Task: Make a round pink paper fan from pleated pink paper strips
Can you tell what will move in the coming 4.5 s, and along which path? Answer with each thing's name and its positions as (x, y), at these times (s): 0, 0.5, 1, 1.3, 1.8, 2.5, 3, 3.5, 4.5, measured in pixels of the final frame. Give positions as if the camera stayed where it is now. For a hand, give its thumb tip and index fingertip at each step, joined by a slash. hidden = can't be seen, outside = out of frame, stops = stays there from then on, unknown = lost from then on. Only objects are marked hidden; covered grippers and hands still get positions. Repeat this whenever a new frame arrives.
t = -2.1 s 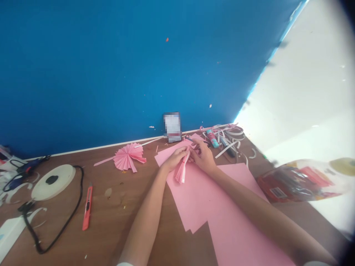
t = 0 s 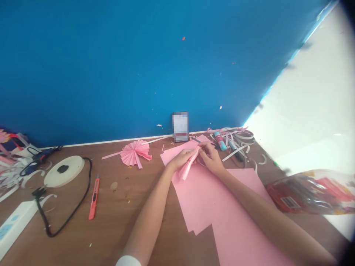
pleated pink paper bundle: (190, 162) (199, 164) (200, 165) (199, 165) (199, 165) stops
left hand: (197, 150)/(198, 159) (197, 152)/(197, 153) (198, 151)/(196, 153) (195, 149)/(196, 152) (195, 149)/(195, 154) (196, 150)/(198, 153) (199, 154)/(201, 152) stops

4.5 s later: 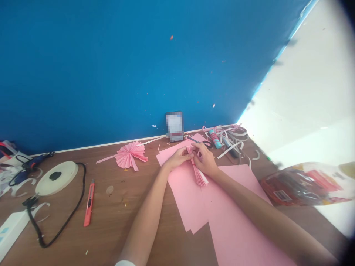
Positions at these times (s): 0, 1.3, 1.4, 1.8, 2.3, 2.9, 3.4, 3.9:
right hand: (195, 154)/(191, 145) (195, 152)/(192, 144) (195, 152)/(192, 144) (195, 152)/(193, 142) stops

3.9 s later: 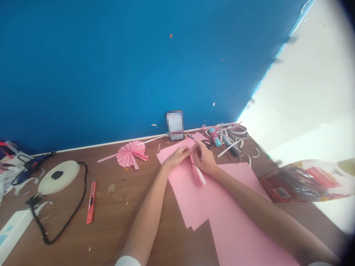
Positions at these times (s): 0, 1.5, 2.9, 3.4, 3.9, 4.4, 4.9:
pleated pink paper bundle: (195, 166) (195, 165) (181, 161) (179, 160) stops
left hand: (193, 150)/(196, 153) (193, 149)/(195, 152) (185, 145)/(189, 147) (185, 143)/(187, 150) (184, 142)/(185, 147) (183, 142)/(185, 148) (183, 142)/(187, 147)
right hand: (195, 151)/(193, 139) (196, 150)/(193, 139) (196, 146)/(190, 138) (186, 126)/(178, 113) (186, 129)/(179, 121) (186, 130)/(178, 122) (184, 125)/(178, 115)

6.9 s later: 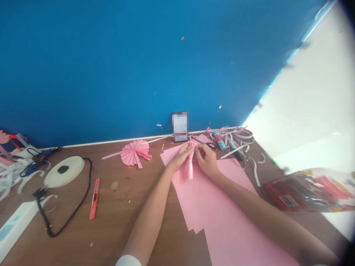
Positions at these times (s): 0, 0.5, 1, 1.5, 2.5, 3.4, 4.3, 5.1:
pleated pink paper bundle: (190, 159) (189, 154) (189, 153) (187, 152) (184, 151) (186, 152) stops
left hand: (194, 147)/(199, 146) (190, 144)/(194, 144) (189, 143)/(194, 146) (186, 142)/(193, 143) (183, 141)/(189, 140) (186, 142)/(192, 141) (187, 142)/(193, 141) (186, 142)/(191, 144)
right hand: (197, 150)/(195, 150) (199, 158)/(200, 161) (201, 153)/(201, 157) (192, 171)/(192, 173) (222, 135)/(231, 122) (193, 157)/(188, 154) (193, 156)/(188, 154) (196, 157)/(190, 154)

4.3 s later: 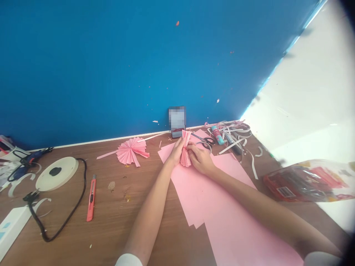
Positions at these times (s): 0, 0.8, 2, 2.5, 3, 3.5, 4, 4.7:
pleated pink paper bundle: (185, 149) (185, 149) (181, 147) (181, 146) (182, 147) (185, 147) (182, 146) (171, 144)
black-handled scissors: (203, 140) (203, 140) (202, 139) (206, 135) (203, 137) (204, 134) (205, 136) (194, 143)
thin tape roll: (202, 149) (202, 149) (202, 149) (202, 149) (197, 150) (203, 156) (198, 158) (198, 158)
left hand: (185, 138)/(191, 136) (184, 137)/(189, 140) (179, 135)/(188, 137) (180, 135)/(188, 138) (191, 144)/(193, 142) (196, 147)/(197, 149) (187, 138)/(193, 141) (176, 134)/(179, 134)
right hand: (191, 152)/(186, 150) (194, 153)/(189, 150) (209, 141)/(206, 140) (213, 141)/(210, 136) (205, 139)/(202, 134) (203, 136)/(203, 133) (202, 137)/(203, 133) (200, 148)/(196, 141)

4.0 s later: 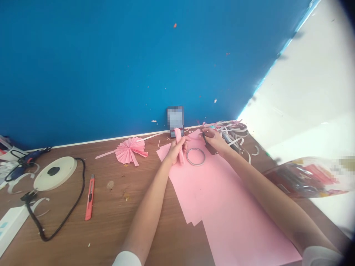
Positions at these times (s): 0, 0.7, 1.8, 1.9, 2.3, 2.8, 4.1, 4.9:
pleated pink paper bundle: (180, 146) (170, 143) stops
black-handled scissors: (203, 135) (192, 142) (195, 139) (194, 138) (198, 137) (196, 138) (194, 141) (198, 133)
left hand: (185, 138)/(191, 140) (174, 134)/(177, 134) (181, 136)/(180, 137) (181, 136)/(179, 137) (180, 136)/(180, 134) (183, 138)/(182, 139) (182, 137)/(181, 136) (183, 139)/(181, 135)
right hand: (200, 137)/(201, 132) (198, 147)/(194, 141) (200, 144)/(193, 137) (200, 144)/(194, 137) (202, 141)/(198, 133) (201, 142)/(197, 134) (200, 146)/(193, 139) (202, 139)/(198, 132)

